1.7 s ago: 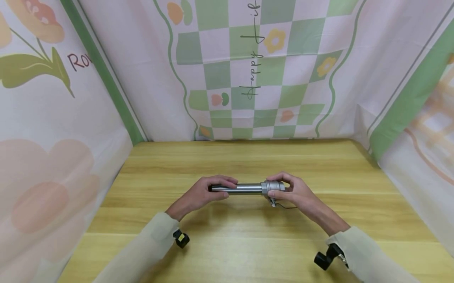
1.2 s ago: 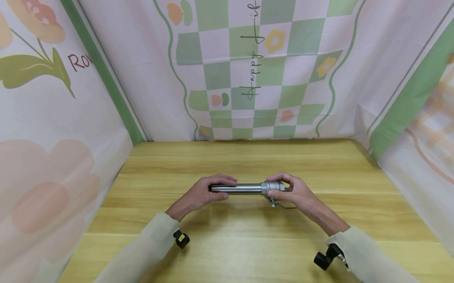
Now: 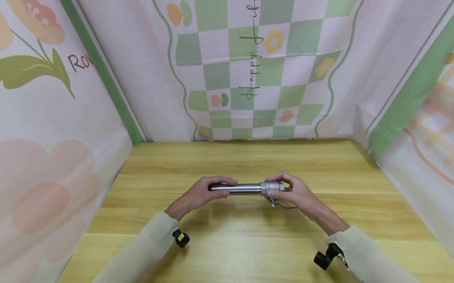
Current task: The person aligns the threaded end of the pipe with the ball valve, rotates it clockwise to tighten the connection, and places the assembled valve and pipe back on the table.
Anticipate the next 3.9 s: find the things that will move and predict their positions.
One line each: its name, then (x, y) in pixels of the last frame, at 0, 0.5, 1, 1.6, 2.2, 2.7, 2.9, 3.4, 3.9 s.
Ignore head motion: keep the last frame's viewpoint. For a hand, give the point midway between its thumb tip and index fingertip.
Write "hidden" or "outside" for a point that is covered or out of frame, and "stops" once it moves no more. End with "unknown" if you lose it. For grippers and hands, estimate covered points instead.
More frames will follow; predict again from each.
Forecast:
steel pipe: (237, 189) (237, 189) (237, 189) (237, 193) (238, 192) (241, 186) (243, 183) (250, 173) (254, 166)
metal ball valve with lever handle: (272, 189) (272, 189) (272, 189) (270, 191) (271, 190) (272, 186) (274, 183) (279, 173) (281, 167)
left hand: (243, 188) (242, 191) (243, 188) (242, 190) (245, 193) (246, 188) (249, 184) (255, 175) (258, 168)

